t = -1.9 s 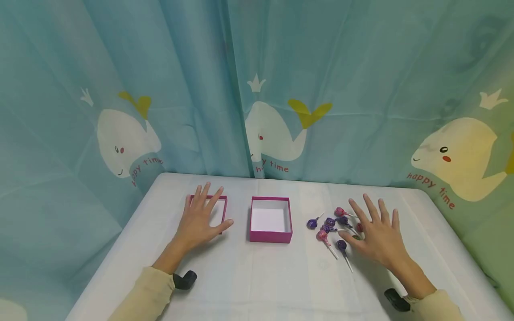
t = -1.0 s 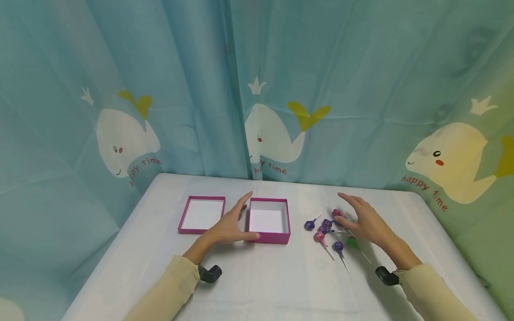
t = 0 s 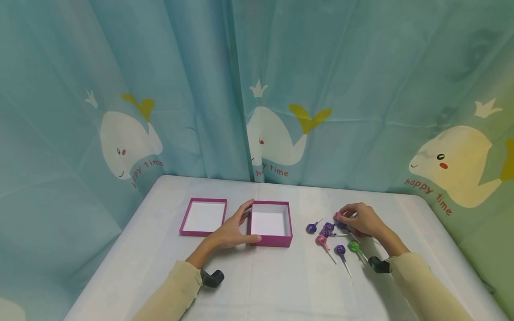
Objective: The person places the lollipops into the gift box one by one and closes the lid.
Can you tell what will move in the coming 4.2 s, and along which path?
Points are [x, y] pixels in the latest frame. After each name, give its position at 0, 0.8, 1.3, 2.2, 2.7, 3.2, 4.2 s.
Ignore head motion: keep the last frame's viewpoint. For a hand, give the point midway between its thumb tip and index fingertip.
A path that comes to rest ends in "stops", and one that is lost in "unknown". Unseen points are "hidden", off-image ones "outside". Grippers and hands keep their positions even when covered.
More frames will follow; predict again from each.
pink lollipop: [338, 217] [342, 216] [336, 209] [309, 197] [280, 200] [264, 214] [260, 224]
right hand: [339, 218] [341, 219] [335, 213] [309, 202] [279, 204] [264, 217] [259, 226]

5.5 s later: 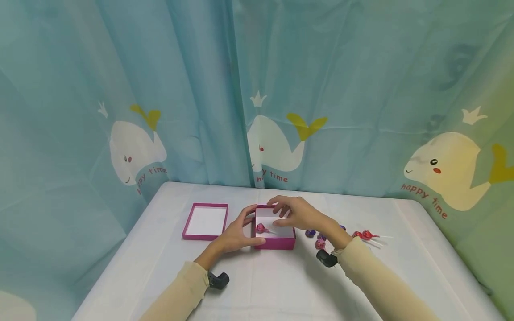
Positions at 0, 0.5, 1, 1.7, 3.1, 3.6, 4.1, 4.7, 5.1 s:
red lollipop: [367, 235] [367, 235] [367, 235] [367, 235] [367, 233] [362, 215] [344, 198] [310, 192] [290, 195]
right hand: [270, 216] [298, 207] [338, 210] [366, 229] [367, 236] [363, 219] [345, 203] [310, 195] [291, 198]

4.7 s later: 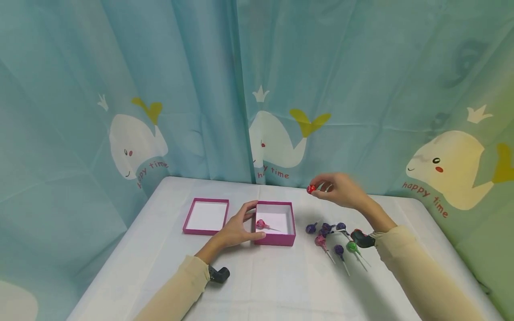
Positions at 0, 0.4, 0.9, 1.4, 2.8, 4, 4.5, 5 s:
red lollipop: [312, 189] [292, 192] [272, 203] [265, 212] [260, 223] stops
right hand: [312, 193] [292, 195] [272, 206] [265, 215] [260, 221] [295, 201] [316, 208] [310, 219]

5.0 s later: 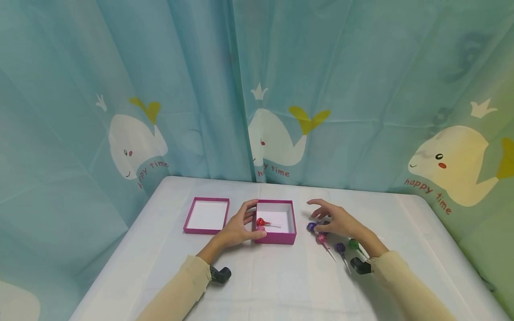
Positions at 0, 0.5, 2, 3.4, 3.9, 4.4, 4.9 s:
purple lollipop: [312, 226] [312, 227] [278, 202] [263, 213] stops
right hand: [311, 217] [312, 228] [279, 204] [263, 217] [261, 216] [260, 216] [264, 211]

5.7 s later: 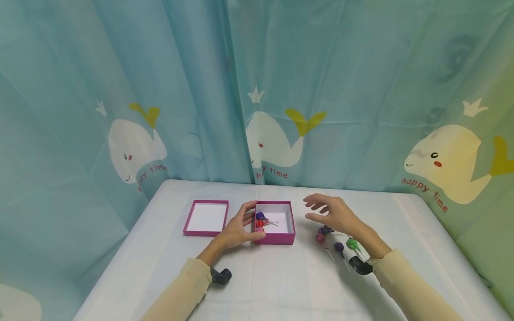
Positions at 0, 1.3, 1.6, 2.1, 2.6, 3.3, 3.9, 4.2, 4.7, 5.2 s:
red lollipop: [357, 230] [357, 230] [357, 230] [357, 229] [357, 229] [356, 218] [332, 204] [318, 200] [291, 197] [272, 206]
right hand: [305, 210] [354, 226] [355, 229] [356, 232] [356, 232] [354, 222] [330, 208] [316, 204] [289, 201] [270, 210]

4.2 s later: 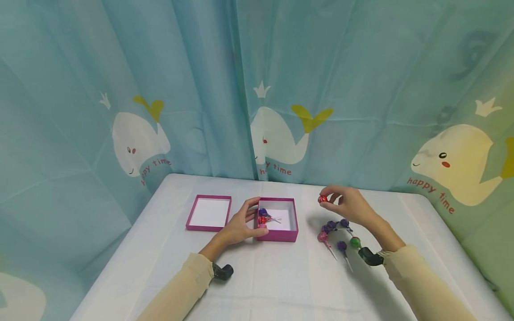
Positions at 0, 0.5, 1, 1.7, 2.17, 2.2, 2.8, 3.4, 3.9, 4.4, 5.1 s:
red lollipop: [323, 199] [295, 195] [275, 204] [267, 217] [266, 219] stops
right hand: [320, 202] [293, 199] [273, 207] [266, 220] [265, 223] [265, 223] [265, 222] [267, 214] [288, 203] [318, 204] [340, 214]

